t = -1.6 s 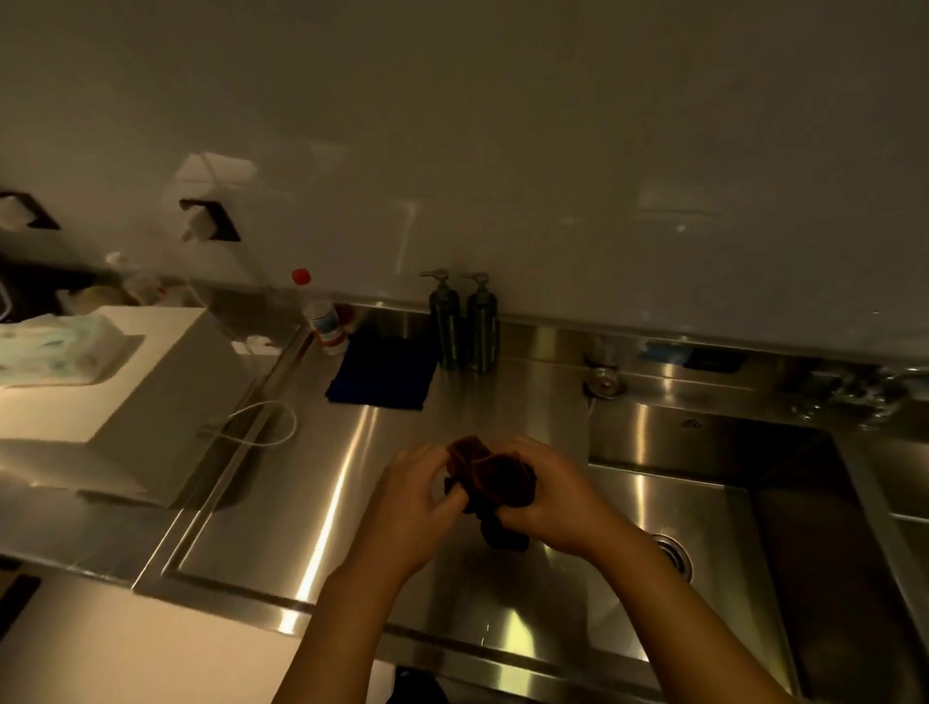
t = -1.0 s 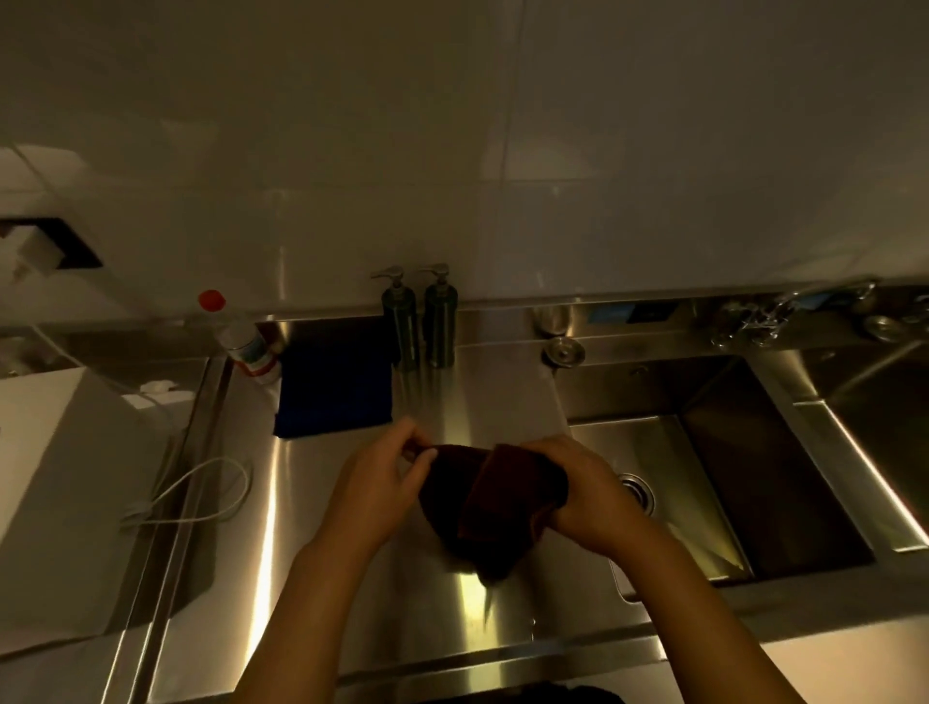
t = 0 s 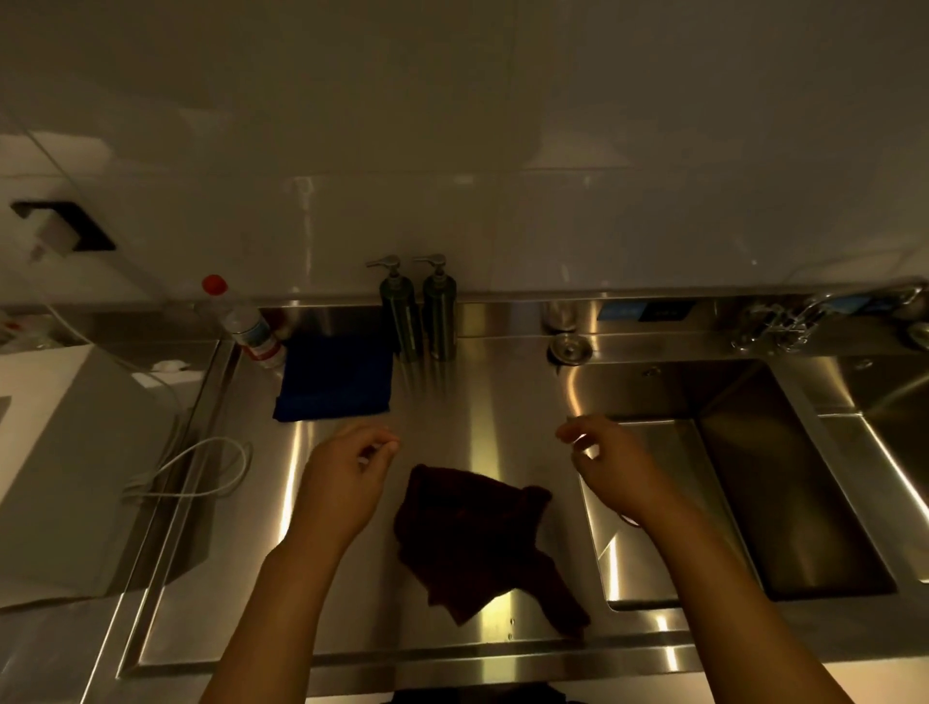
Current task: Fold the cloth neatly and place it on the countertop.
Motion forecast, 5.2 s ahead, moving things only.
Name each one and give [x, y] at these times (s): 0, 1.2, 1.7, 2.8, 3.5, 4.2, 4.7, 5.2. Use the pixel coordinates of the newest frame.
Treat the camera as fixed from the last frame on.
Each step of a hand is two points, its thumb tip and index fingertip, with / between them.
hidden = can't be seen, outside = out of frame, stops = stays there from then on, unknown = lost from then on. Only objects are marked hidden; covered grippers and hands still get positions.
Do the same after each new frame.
dark reddish-brown cloth: [473, 540] [457, 550] [471, 556] [483, 489] [482, 499] [465, 535] stops
left hand: [390, 444]/[399, 440] [438, 631]/[437, 628] [455, 540]/[464, 510] [453, 355]/[462, 348] [457, 496]/[438, 441] [437, 566]/[391, 522] [456, 539]/[438, 480] [450, 541]/[428, 485]
right hand: [578, 457]/[557, 434] [505, 585]/[503, 583] [511, 536]/[502, 523] [570, 406]/[573, 402] [496, 524]/[506, 465] [508, 589]/[492, 518] [514, 479]/[512, 440] [496, 525]/[502, 470]

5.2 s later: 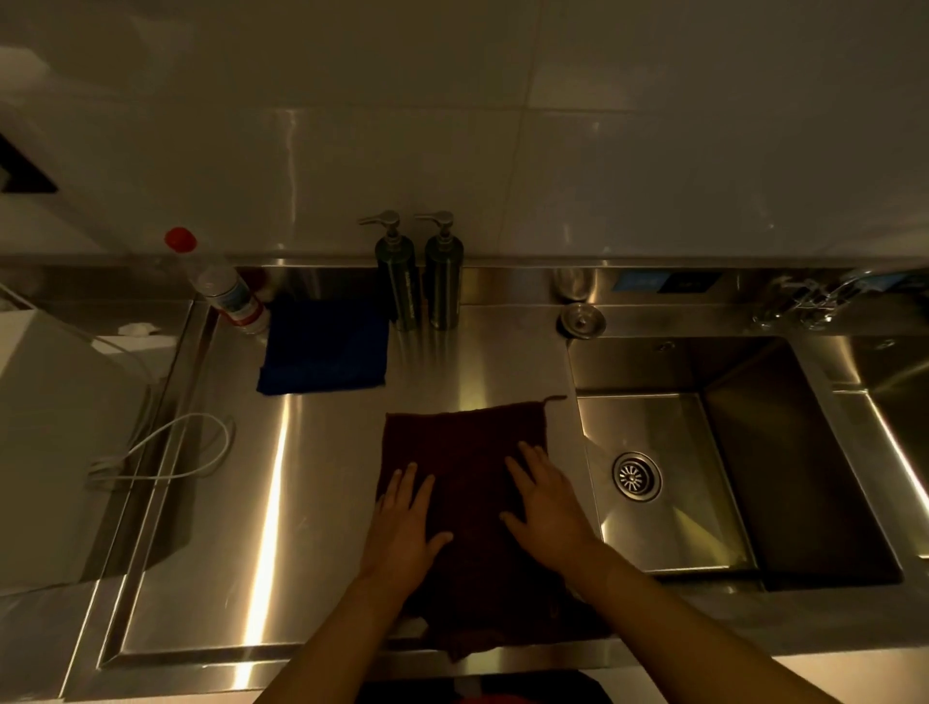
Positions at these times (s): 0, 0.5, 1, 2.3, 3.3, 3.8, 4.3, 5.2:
dark reddish-brown cloth: [476, 528] [478, 512] [481, 497] [475, 490] [477, 494] [475, 483] [478, 484] [475, 457]
left hand: [452, 526]/[428, 467] [468, 490]/[441, 425] [470, 447]/[449, 384] [471, 455]/[449, 384] [465, 418]/[450, 363] [472, 572]/[470, 552] [468, 623]/[469, 610] [440, 559]/[438, 533]
right hand: [501, 512]/[509, 453] [507, 503]/[522, 432] [509, 463]/[527, 399] [497, 461]/[507, 380] [500, 428]/[514, 356] [517, 557]/[509, 532] [536, 617]/[528, 605] [528, 554]/[525, 525]

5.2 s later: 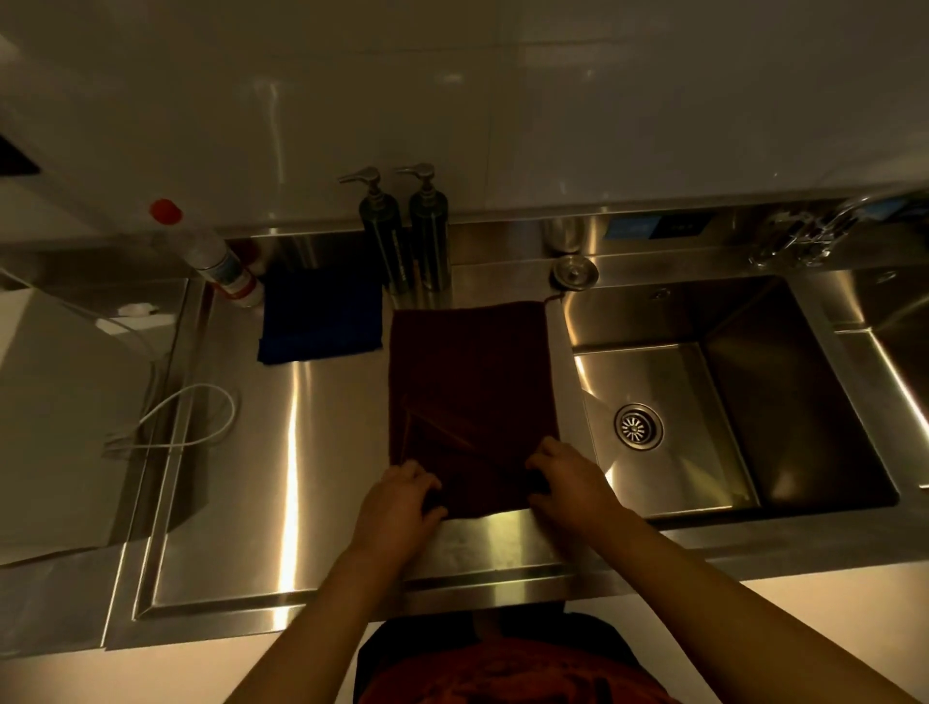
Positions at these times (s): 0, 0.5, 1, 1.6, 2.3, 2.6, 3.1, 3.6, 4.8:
dark reddish-brown cloth: [473, 409] [472, 411] [473, 414] [480, 453] [484, 461] [486, 462] [484, 456] [486, 453] [486, 436]
left hand: [444, 505]/[442, 482] [427, 507]/[425, 508] [405, 519]/[414, 515] [394, 564]/[407, 551] [426, 442]/[425, 411] [436, 459]/[428, 432] [395, 402]/[405, 399] [407, 390]/[412, 384] [412, 424]/[418, 411]
right hand: [529, 497]/[525, 470] [561, 393]/[550, 374] [561, 501]/[550, 484] [589, 574]/[587, 560] [538, 422]/[533, 391] [543, 423]/[537, 395] [550, 384]/[545, 384] [549, 368]/[546, 368] [551, 394]/[549, 379]

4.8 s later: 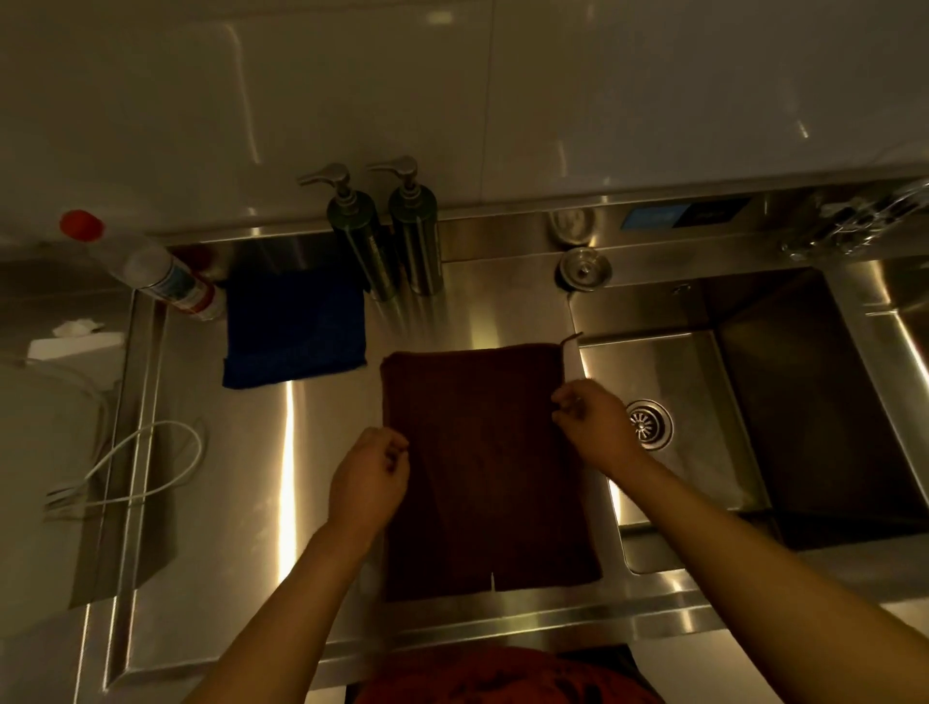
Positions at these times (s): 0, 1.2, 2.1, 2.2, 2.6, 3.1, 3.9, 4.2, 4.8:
dark reddish-brown cloth: [486, 470] [480, 487] [479, 458] [481, 453] [481, 434] [478, 424] [472, 418] [473, 421] [482, 469]
left hand: [403, 458]/[409, 446] [417, 611]/[425, 606] [405, 490]/[418, 481] [405, 473]/[417, 464] [402, 416]/[412, 411] [400, 374]/[411, 379] [418, 493]/[418, 467] [395, 490]/[405, 481] [477, 602]/[492, 578]
right hand: [559, 420]/[556, 403] [571, 596]/[564, 589] [565, 474]/[555, 464] [564, 457]/[552, 448] [554, 403]/[545, 395] [544, 366]/[537, 364] [545, 456]/[544, 434] [546, 474]/[536, 461] [567, 469]/[551, 444]

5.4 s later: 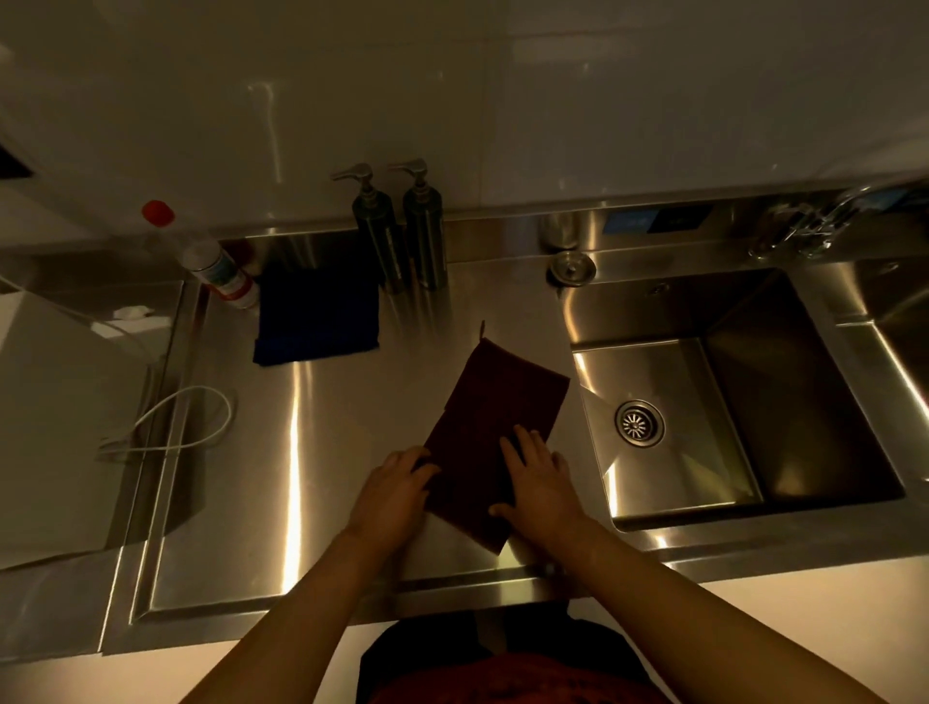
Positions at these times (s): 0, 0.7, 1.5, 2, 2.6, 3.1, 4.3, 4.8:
dark reddish-brown cloth: [488, 441] [512, 463] [516, 458] [516, 451] [511, 422] [511, 397] [525, 433] [421, 397]
left hand: [425, 488]/[439, 464] [491, 549]/[490, 528] [498, 543]/[507, 518] [498, 524]/[502, 506] [473, 442]/[479, 434] [469, 367]/[472, 366] [481, 436]/[474, 432] [390, 401]/[386, 403]
right hand: [492, 506]/[504, 433] [543, 562]/[536, 524] [538, 537]/[543, 528] [551, 548]/[542, 517] [555, 444]/[544, 425] [550, 371]/[544, 369] [555, 423]/[554, 420] [464, 376]/[461, 368]

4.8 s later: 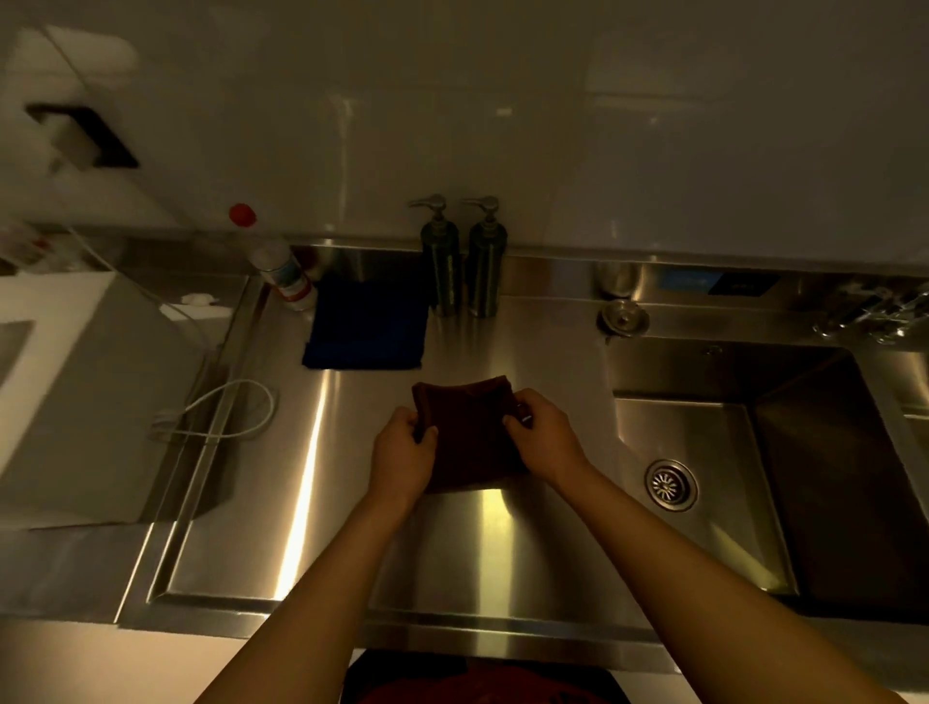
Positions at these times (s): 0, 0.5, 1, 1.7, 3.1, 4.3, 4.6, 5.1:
dark reddish-brown cloth: [469, 434] [374, 355] [368, 305] [358, 325] stops
dark green pump bottle: [441, 261] [441, 261] [441, 261] [441, 261] [446, 262] [214, 299] [225, 314] [237, 311]
dark green pump bottle: [485, 263] [485, 263] [485, 263] [485, 263] [485, 257] [260, 271] [262, 279] [274, 276]
left hand: [431, 427]/[427, 429] [335, 351]/[327, 345] [332, 298]/[331, 291] [356, 319]/[356, 299] [456, 262]/[440, 228] [231, 296]/[185, 261] [240, 307]/[212, 287] [256, 314]/[216, 283]
right hand: [508, 415]/[506, 406] [410, 338]/[410, 328] [402, 301]/[406, 284] [414, 328]/[416, 294] [475, 256]/[493, 220] [247, 284]/[238, 240] [251, 290]/[233, 245] [264, 291]/[254, 247]

